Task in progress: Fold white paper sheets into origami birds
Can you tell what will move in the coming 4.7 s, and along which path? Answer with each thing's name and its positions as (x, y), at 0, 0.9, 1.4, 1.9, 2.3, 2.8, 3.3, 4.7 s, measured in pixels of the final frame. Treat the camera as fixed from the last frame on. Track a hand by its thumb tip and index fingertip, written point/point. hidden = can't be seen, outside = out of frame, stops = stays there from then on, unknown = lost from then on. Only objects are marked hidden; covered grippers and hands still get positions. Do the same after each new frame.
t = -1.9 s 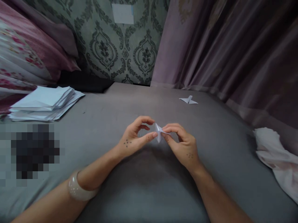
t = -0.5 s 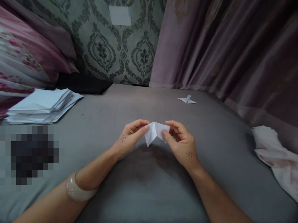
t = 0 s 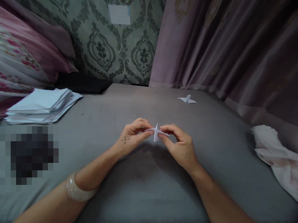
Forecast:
partly folded white origami paper: (156, 132) (158, 134) (158, 136) (156, 133) (149, 126) (146, 118) (150, 122) (149, 123)
left hand: (153, 132)/(154, 131) (155, 136)/(156, 134) (152, 136)/(156, 137) (153, 133)/(154, 132) (147, 127)/(149, 125) (141, 121)/(141, 119) (145, 124)/(144, 121) (145, 124)/(144, 125)
right hand: (162, 134)/(161, 131) (158, 137)/(157, 132) (159, 141)/(161, 127) (155, 138)/(162, 120) (149, 129)/(153, 112) (152, 124)/(159, 108) (161, 120)/(160, 113) (153, 125)/(151, 124)

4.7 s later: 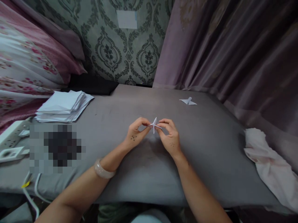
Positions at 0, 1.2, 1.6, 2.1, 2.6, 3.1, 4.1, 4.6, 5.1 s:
left hand: (151, 126)/(151, 127) (151, 126)/(150, 124) (152, 128)/(150, 126) (152, 128)/(150, 127) (152, 130)/(152, 128) (152, 128)/(152, 125) (153, 130)/(150, 117) (152, 130)/(154, 128) (153, 129)/(150, 123)
right hand: (158, 127)/(156, 127) (157, 129)/(153, 122) (155, 130)/(161, 121) (158, 128)/(156, 128) (158, 127)/(158, 128) (159, 126)/(158, 127) (157, 129)/(156, 128) (156, 130)/(155, 128) (155, 130)/(154, 126)

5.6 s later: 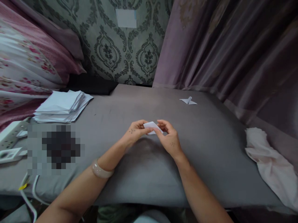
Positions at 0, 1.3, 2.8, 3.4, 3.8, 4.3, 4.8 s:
partly folded white origami paper: (152, 128) (151, 122) (155, 120) (155, 123) (156, 123) (157, 125) (157, 125)
left hand: (154, 129)/(152, 127) (149, 120)/(152, 122) (155, 127)/(152, 119) (152, 126)/(152, 118) (153, 127)/(152, 120) (154, 128)/(154, 120) (154, 127)/(154, 121)
right hand: (155, 128)/(158, 121) (162, 124)/(161, 125) (159, 124)/(164, 124) (162, 127)/(158, 125) (163, 127)/(159, 124) (164, 125)/(161, 122) (159, 127)/(158, 126)

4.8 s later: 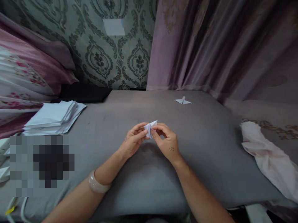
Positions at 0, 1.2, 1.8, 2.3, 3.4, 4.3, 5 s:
left hand: (148, 131)/(148, 125) (149, 131)/(147, 128) (148, 131)/(148, 129) (149, 130)/(146, 125) (146, 129)/(148, 125) (147, 134)/(145, 130) (144, 135)/(149, 135)
right hand: (152, 131)/(151, 129) (149, 132)/(153, 130) (150, 132)/(149, 128) (151, 132)/(151, 123) (151, 132)/(149, 131) (150, 133)/(151, 131) (153, 137)/(148, 135)

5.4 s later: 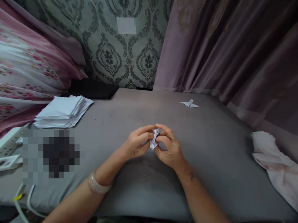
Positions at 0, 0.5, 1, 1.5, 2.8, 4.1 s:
left hand: (151, 140)/(155, 141) (153, 140)/(154, 138) (152, 138)/(153, 137) (153, 138)/(154, 136) (159, 141)/(156, 131) (157, 136)/(153, 136)
right hand: (157, 142)/(155, 144) (157, 140)/(152, 140) (158, 140)/(153, 139) (156, 140)/(154, 139) (158, 141)/(158, 136) (163, 135)/(160, 138)

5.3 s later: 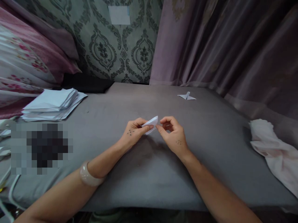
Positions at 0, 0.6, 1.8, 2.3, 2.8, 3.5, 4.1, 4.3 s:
partly folded white origami paper: (151, 125) (152, 124) (151, 126) (152, 126) (158, 134) (153, 123) (153, 122) (150, 128)
left hand: (153, 126)/(152, 128) (152, 126)/(154, 125) (149, 128)/(154, 127) (153, 128)/(152, 130) (159, 131)/(161, 135) (149, 121)/(146, 121) (150, 122)/(146, 119) (149, 126)/(145, 124)
right hand: (157, 125)/(161, 123) (155, 128)/(156, 128) (158, 127)/(157, 120) (160, 125)/(161, 115) (161, 122)/(153, 124) (159, 125)/(158, 122) (152, 131)/(151, 132) (161, 128)/(161, 127)

